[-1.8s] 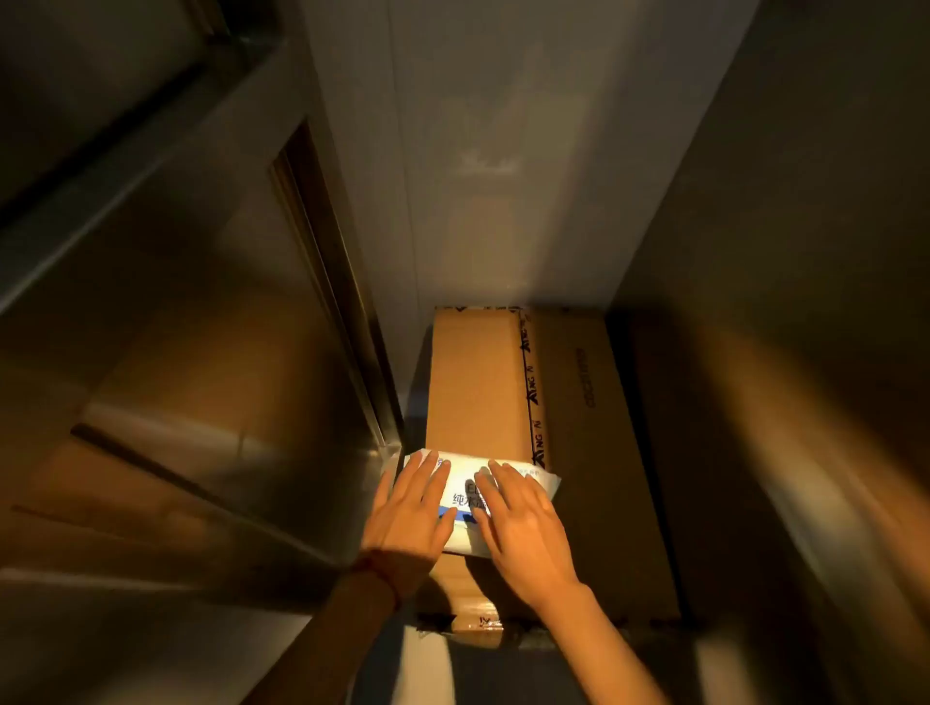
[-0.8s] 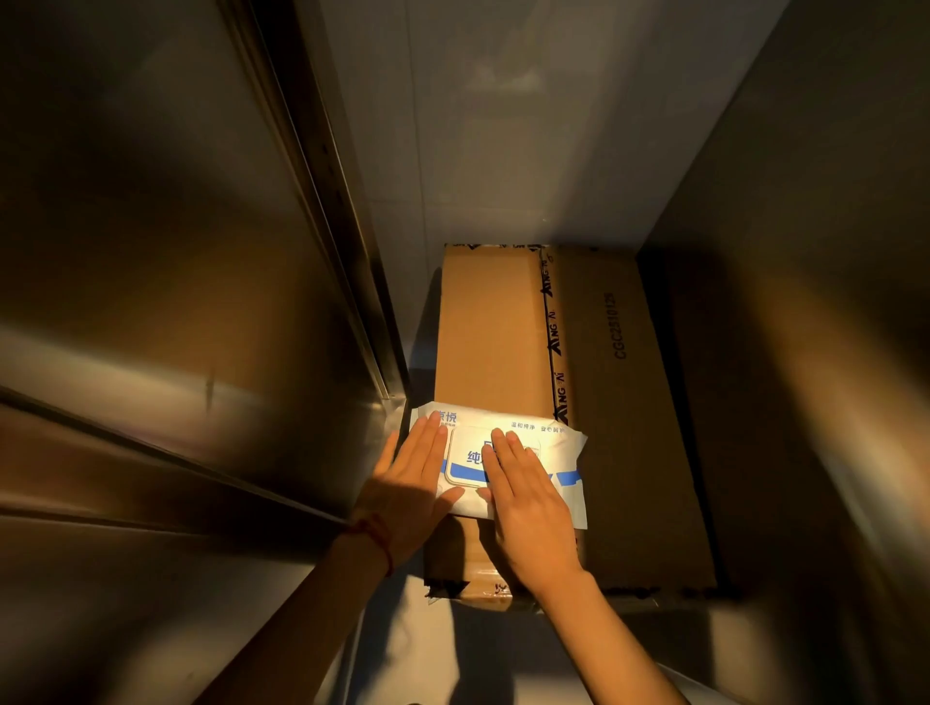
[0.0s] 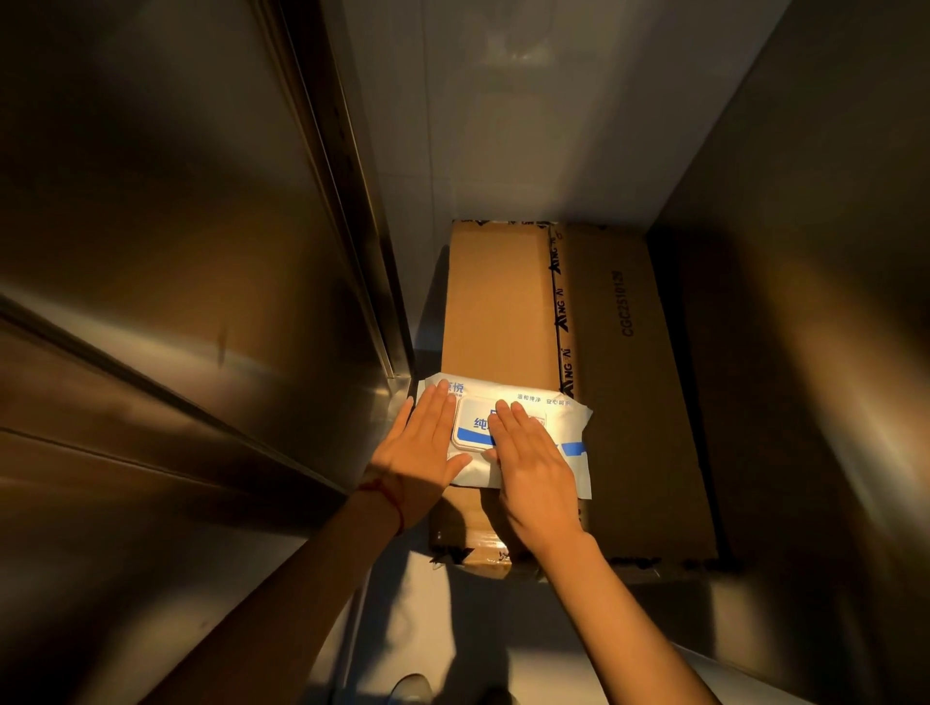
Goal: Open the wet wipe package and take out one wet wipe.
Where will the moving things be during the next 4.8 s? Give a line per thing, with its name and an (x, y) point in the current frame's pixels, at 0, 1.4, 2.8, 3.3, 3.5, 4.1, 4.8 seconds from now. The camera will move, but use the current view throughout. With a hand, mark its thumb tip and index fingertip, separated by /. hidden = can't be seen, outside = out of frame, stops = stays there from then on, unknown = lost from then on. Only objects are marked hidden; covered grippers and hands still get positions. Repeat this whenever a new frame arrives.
left hand: (466, 458)/(443, 386) (472, 448)/(455, 389) (473, 465)/(453, 390) (482, 455)/(477, 377) (496, 445)/(479, 383) (489, 449)/(481, 387) (487, 447)/(472, 383)
right hand: (493, 486)/(499, 427) (488, 496)/(481, 443) (475, 423)/(493, 373) (474, 419)/(491, 373) (467, 420)/(483, 378) (479, 474)/(482, 431) (482, 476)/(490, 427)

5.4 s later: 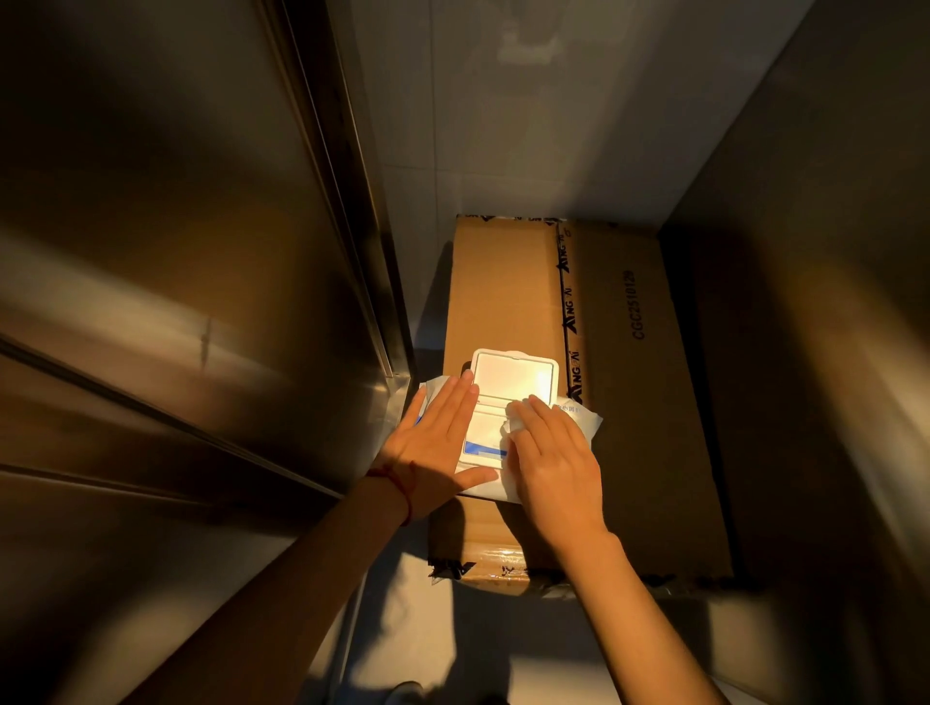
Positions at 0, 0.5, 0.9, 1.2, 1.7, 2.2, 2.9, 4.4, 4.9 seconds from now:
left hand: (496, 458)/(481, 391) (500, 461)/(477, 384) (506, 457)/(474, 377) (500, 456)/(474, 373) (495, 459)/(471, 373) (495, 456)/(471, 374) (495, 456)/(473, 373) (480, 443)/(472, 375) (496, 462)/(480, 383)
right hand: (502, 482)/(517, 434) (526, 484)/(542, 441) (543, 480)/(558, 427) (553, 466)/(558, 429) (575, 456)/(569, 429) (577, 471)/(575, 430) (547, 481)/(551, 435) (470, 495)/(468, 420) (502, 499)/(505, 439)

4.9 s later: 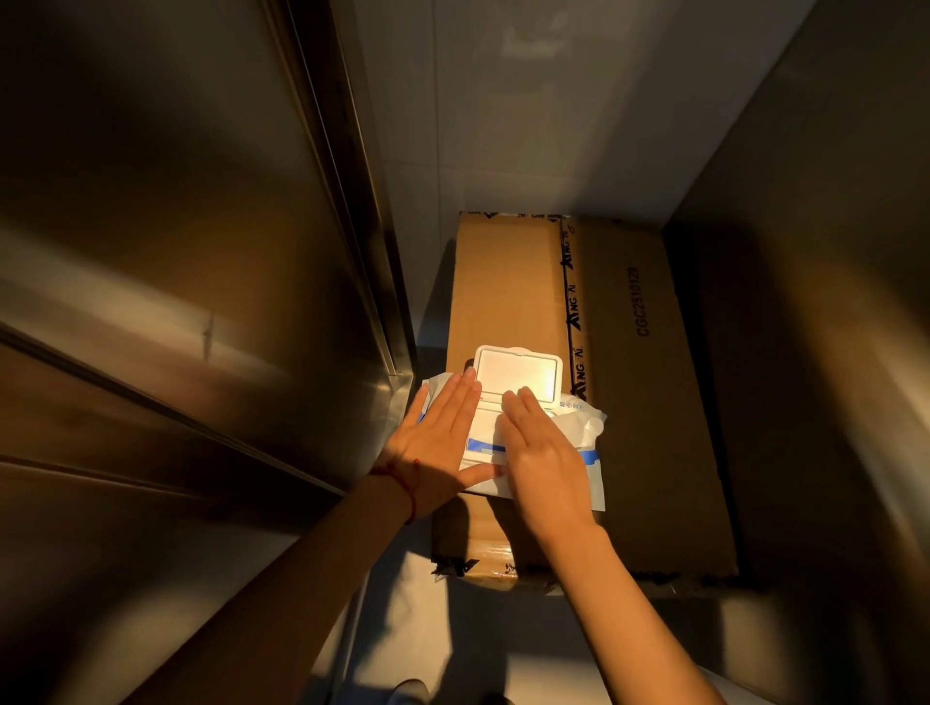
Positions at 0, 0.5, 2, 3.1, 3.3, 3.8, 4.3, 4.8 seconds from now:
left hand: (499, 460)/(483, 380) (500, 454)/(487, 384) (476, 485)/(462, 415) (487, 468)/(477, 394) (477, 479)/(465, 411) (483, 474)/(466, 404) (485, 472)/(467, 402) (486, 467)/(467, 398)
right hand: (505, 496)/(508, 436) (510, 496)/(511, 453) (517, 484)/(523, 429) (525, 501)/(527, 444) (513, 502)/(523, 447) (504, 501)/(516, 451) (512, 504)/(519, 447) (511, 497)/(517, 449)

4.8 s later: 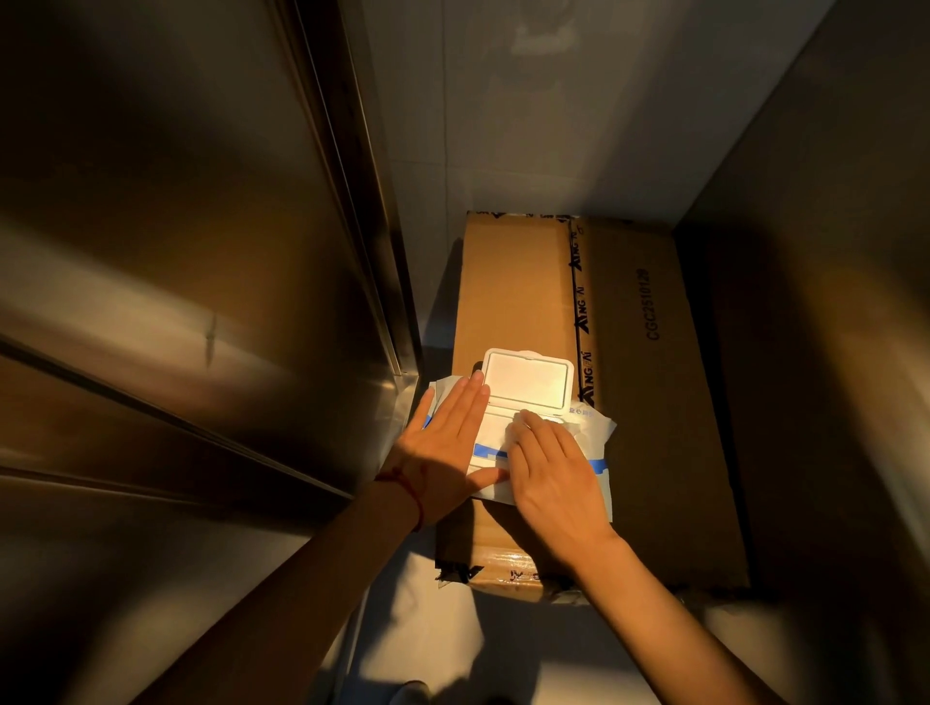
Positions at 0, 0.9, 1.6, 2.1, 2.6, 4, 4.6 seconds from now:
right hand: (517, 503)/(523, 454) (507, 499)/(516, 447) (507, 488)/(520, 450) (509, 489)/(517, 444) (507, 495)/(520, 450) (509, 483)/(520, 450) (513, 493)/(521, 448)

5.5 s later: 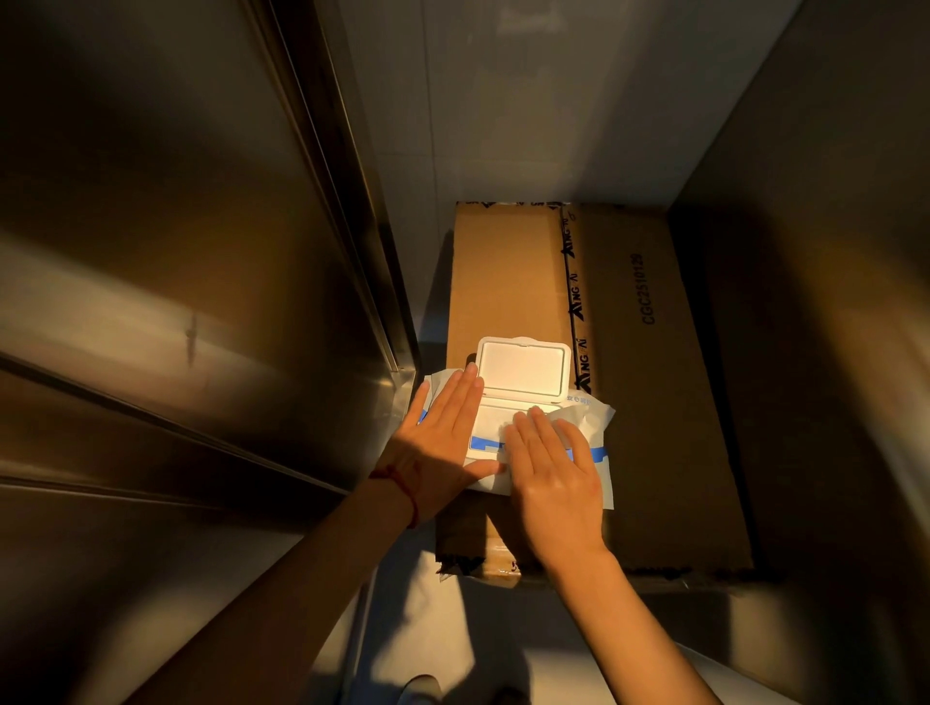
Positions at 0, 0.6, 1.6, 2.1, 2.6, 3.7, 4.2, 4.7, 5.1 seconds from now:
white wet wipe sheet: (511, 427) (510, 432) (510, 434) (484, 437) (488, 435) (497, 400) (503, 402) (516, 409) (593, 427)
left hand: (486, 466)/(467, 400) (479, 482)/(462, 413) (501, 449)/(483, 377) (499, 462)/(485, 375) (503, 445)/(487, 376) (501, 444)/(458, 354) (491, 434)/(437, 335) (527, 461)/(462, 315) (586, 452)/(614, 284)
right hand: (511, 484)/(518, 433) (506, 482)/(516, 446) (510, 479)/(522, 439) (508, 473)/(512, 437) (514, 464)/(518, 430) (513, 445)/(530, 408) (521, 458)/(542, 414) (538, 481)/(564, 436) (629, 460)/(610, 431)

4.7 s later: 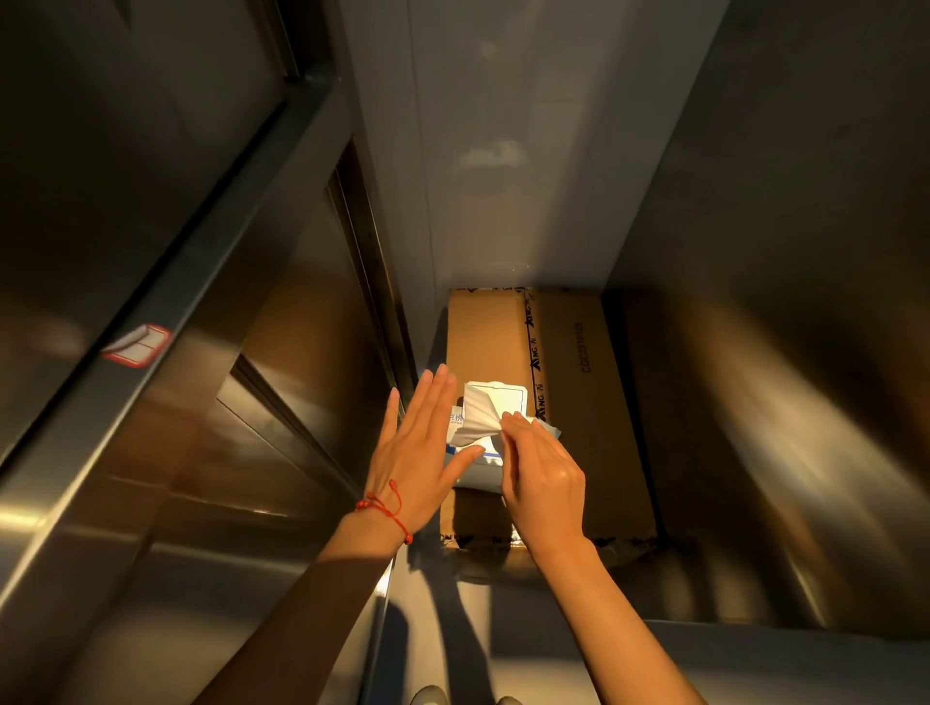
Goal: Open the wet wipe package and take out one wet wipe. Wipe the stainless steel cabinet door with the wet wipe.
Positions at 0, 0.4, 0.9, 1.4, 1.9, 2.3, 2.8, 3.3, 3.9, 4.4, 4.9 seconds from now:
white wet wipe sheet: (481, 416) (504, 412) (538, 411) (551, 419) (553, 457) (591, 557) (668, 683) outside hidden hidden hidden
left hand: (483, 435)/(452, 369) (502, 422)/(501, 358) (524, 418)/(536, 361) (538, 426)/(532, 358) (548, 464)/(549, 388) (582, 549)/(602, 461) (614, 664)/(644, 618) outside unknown
right hand: (494, 454)/(505, 427) (514, 422)/(515, 416) (534, 424)/(542, 413) (539, 496)/(575, 435) (540, 560)/(579, 480) (582, 598)/(604, 560) outside/(703, 676) outside unknown

